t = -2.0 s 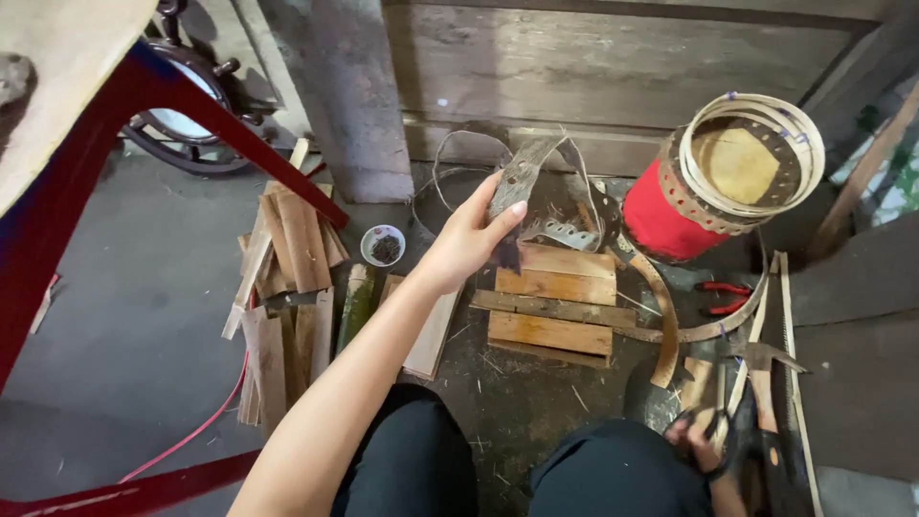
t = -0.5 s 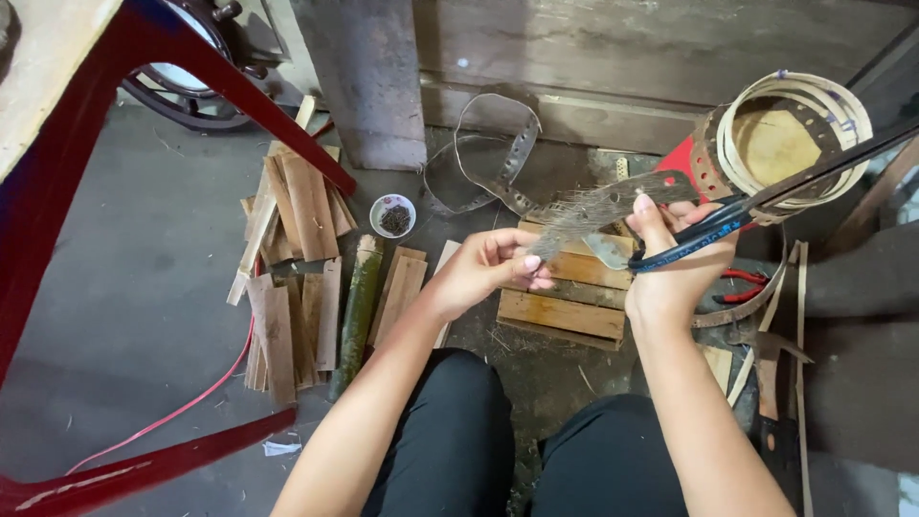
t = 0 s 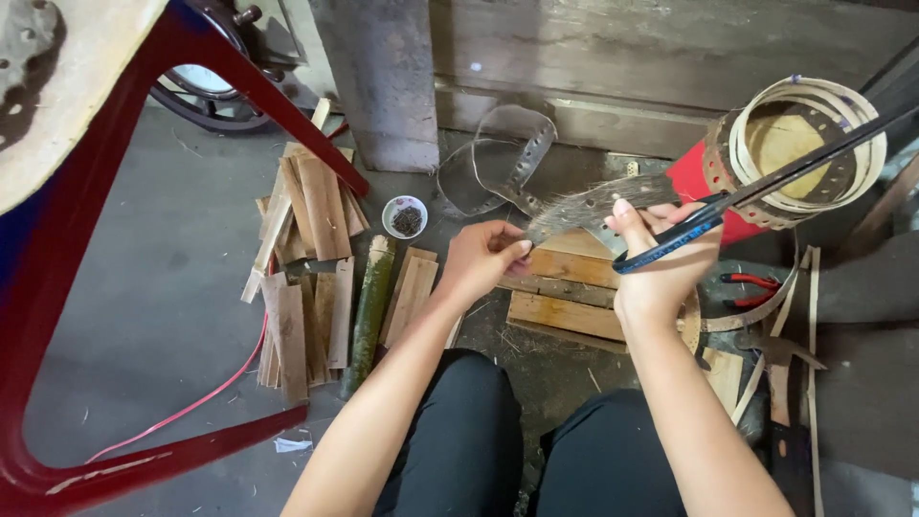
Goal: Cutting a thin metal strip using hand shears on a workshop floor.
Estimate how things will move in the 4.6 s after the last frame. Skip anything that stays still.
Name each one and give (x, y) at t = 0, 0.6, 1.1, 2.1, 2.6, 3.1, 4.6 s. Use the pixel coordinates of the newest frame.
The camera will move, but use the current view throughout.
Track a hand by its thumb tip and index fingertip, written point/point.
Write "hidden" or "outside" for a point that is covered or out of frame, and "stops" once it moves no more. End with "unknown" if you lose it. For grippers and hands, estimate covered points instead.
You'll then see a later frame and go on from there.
black-handled metal shears: (740, 198) (712, 192) (678, 181) (711, 189) (716, 189) (691, 184) (612, 289)
long curled perforated strip: (582, 208) (582, 210) (576, 196) (580, 203) (583, 203) (589, 201) (590, 184)
left hand: (529, 248)/(528, 241) (527, 255)/(527, 234) (517, 239)/(511, 226) (530, 250)/(524, 251) (539, 236)/(540, 256) (546, 236)/(546, 235) (540, 193)/(543, 192)
right hand: (623, 198)/(672, 216) (625, 196)/(674, 202) (615, 196)/(656, 200) (622, 196)/(669, 204) (625, 196)/(667, 210) (600, 204)/(642, 210) (626, 299)/(598, 316)

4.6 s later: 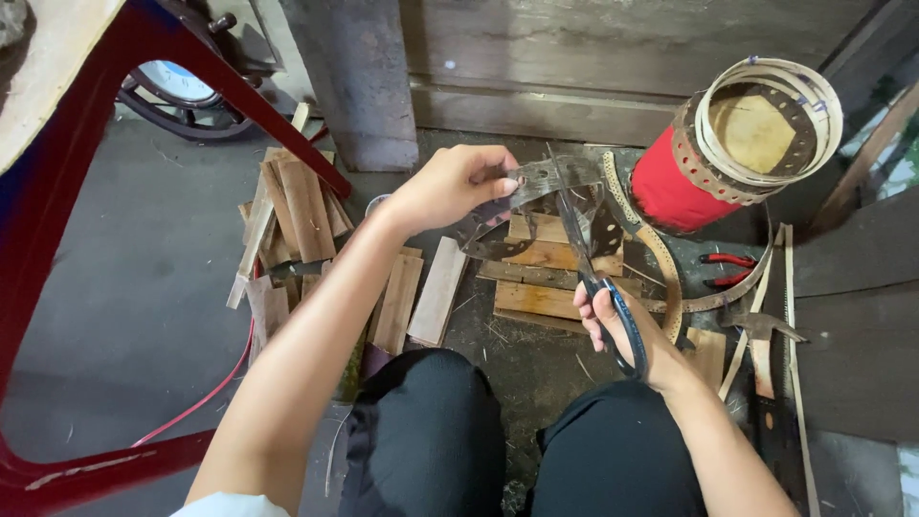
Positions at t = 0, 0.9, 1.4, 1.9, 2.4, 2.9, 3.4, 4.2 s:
black-handled metal shears: (590, 276) (594, 270) (592, 272) (603, 266) (601, 227) (601, 65) (578, 108) (635, 202)
long curled perforated strip: (560, 174) (564, 196) (565, 199) (581, 194) (579, 166) outside (552, 37) (521, 171)
left hand: (513, 186)/(516, 184) (527, 202)/(538, 194) (528, 204)/(539, 199) (539, 203)/(552, 201) (538, 175)/(545, 172) (525, 25)/(534, 15) (506, 58)/(513, 51) (495, 227)/(494, 202)
right hand: (604, 284)/(579, 304) (599, 276)/(584, 313) (572, 295)/(576, 320) (581, 282)/(587, 317) (579, 238)/(588, 278) (581, 73)/(589, 127) (561, 108)/(593, 143) (613, 205)/(627, 257)

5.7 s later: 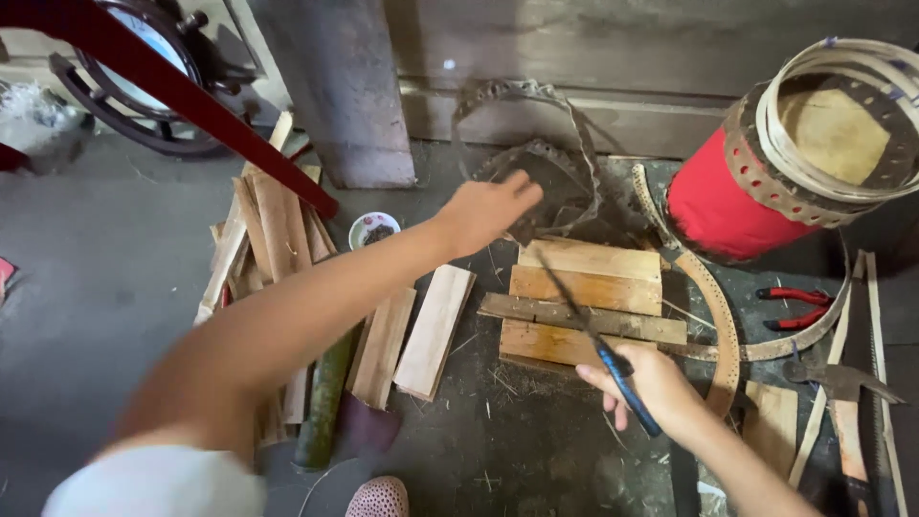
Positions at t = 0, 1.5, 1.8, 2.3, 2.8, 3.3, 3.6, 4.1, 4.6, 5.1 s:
black-handled metal shears: (596, 339) (555, 393) (545, 394) (553, 390) (558, 389) (558, 405) (555, 406) (552, 406) stops
short perforated strip piece: (523, 223) (457, 274) (465, 286) (477, 304) (477, 303) (483, 306) (488, 308) (490, 310) (489, 313) (488, 318)
left hand: (511, 230)/(525, 203) (474, 286)/(474, 288) (484, 304)/(492, 298) (499, 323)/(506, 318) (504, 322)/(512, 316) (503, 326)/(508, 324) (507, 332)/(513, 329) (508, 337)/(512, 333) (506, 338)/(506, 331) (507, 344)/(505, 342)
right hand: (584, 371)/(610, 386) (563, 419)/(539, 427) (556, 419)/(513, 402) (581, 416)/(513, 381) (575, 419)/(525, 420) (562, 431)/(534, 447) (565, 428)/(524, 437) (558, 431)/(523, 439) (551, 442)/(538, 456) (549, 438)/(532, 453)

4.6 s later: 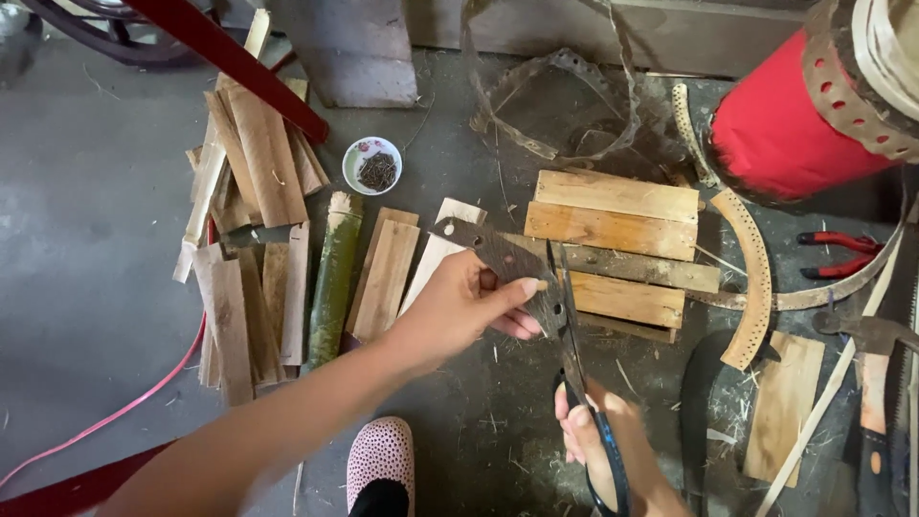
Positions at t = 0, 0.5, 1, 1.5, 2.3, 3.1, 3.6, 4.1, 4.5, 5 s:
black-handled metal shears: (573, 373) (570, 372) (568, 375) (564, 380) (551, 393) (612, 332) (597, 346) (569, 366) (566, 365) (560, 366)
short perforated strip piece: (510, 263) (508, 269) (512, 275) (509, 280) (498, 295) (530, 333) (540, 321) (545, 313) (549, 324) (523, 300)
left hand: (529, 292)/(528, 284) (529, 300)/(526, 297) (531, 309)/(530, 306) (527, 312)/(524, 310) (516, 325)/(504, 323) (531, 386)/(531, 376) (535, 317)/(539, 321) (528, 307)/(532, 310) (536, 314)/(534, 324) (522, 295)/(521, 295)
right hand: (572, 407)/(553, 416) (570, 402)/(547, 413) (570, 402)/(541, 409) (560, 405)/(539, 405) (541, 412)/(527, 421) (566, 385)/(564, 379) (557, 385)/(552, 389) (585, 390)/(532, 386) stops

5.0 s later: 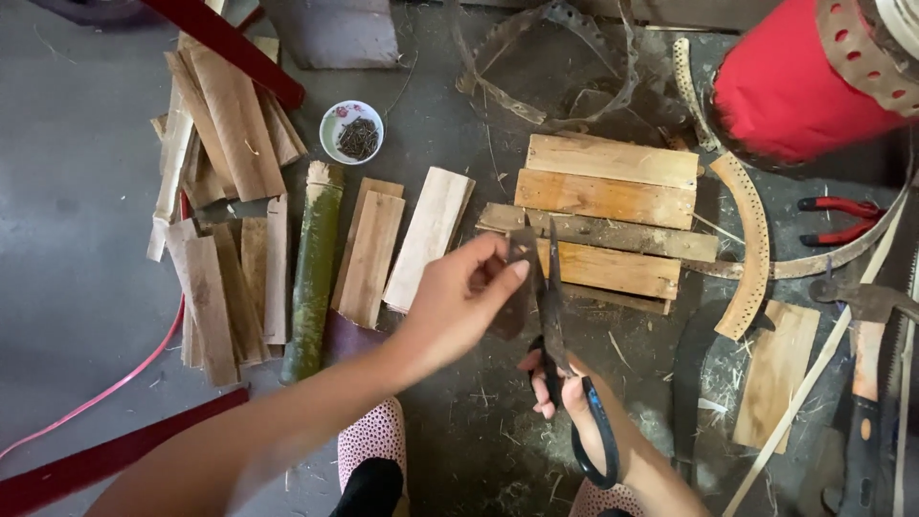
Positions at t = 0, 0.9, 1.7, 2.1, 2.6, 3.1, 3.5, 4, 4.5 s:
black-handled metal shears: (556, 349) (570, 356) (565, 359) (558, 358) (561, 360) (595, 345) (557, 355) stops
short perforated strip piece: (518, 280) (551, 318) (537, 333) (523, 343) (515, 359) (484, 357) (522, 315) (540, 331) (531, 313)
left hand: (517, 275)/(516, 274) (542, 301)/(542, 300) (533, 303)/(534, 306) (526, 301)/(526, 315) (534, 308)/(531, 324) (524, 309)/(516, 328) (522, 281)/(522, 286) (536, 293)/(544, 291) (527, 281)/(531, 289)
right hand: (575, 376)/(522, 367) (582, 374)/(534, 374) (577, 384)/(529, 394) (568, 382)/(535, 402) (557, 383)/(534, 406) (590, 371)/(564, 392) (582, 377)/(514, 382) (570, 380)/(523, 382) (570, 383)/(517, 381)

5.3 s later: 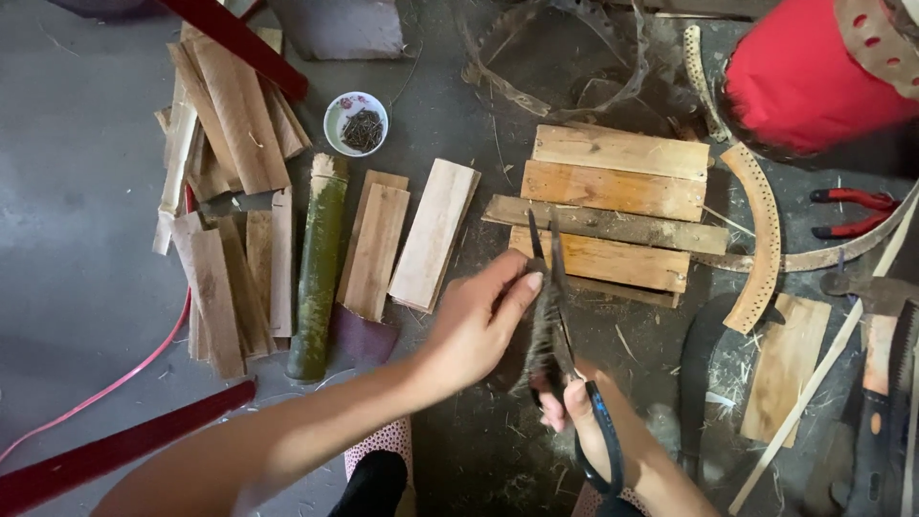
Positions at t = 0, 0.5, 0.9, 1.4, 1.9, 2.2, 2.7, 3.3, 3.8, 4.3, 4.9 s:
black-handled metal shears: (564, 355) (564, 354) (566, 355) (565, 356) (559, 357) (621, 314) (644, 295) (651, 287) (578, 332) (575, 333) (583, 336)
short perforated strip piece: (540, 327) (539, 327) (539, 329) (536, 334) (528, 338) (491, 272) (530, 284) (547, 275) (480, 176) (517, 218) (529, 223)
left hand: (532, 283)/(539, 282) (537, 286)/(542, 288) (537, 289)/(542, 289) (533, 292)/(539, 291) (531, 297)/(535, 302) (490, 237)/(496, 238) (500, 241)/(508, 240) (558, 325)/(546, 300) (496, 221)/(481, 179) (529, 266)/(519, 214) (540, 273)/(519, 207)
right hand: (569, 384)/(533, 393) (572, 382)/(527, 385) (576, 383)/(533, 394) (574, 378)/(531, 391) (585, 372)/(535, 395) (585, 350)/(577, 366) (560, 347)/(590, 334) (572, 338)/(595, 333) (593, 360)/(553, 361) (591, 371)/(542, 359) (598, 386)/(544, 359)

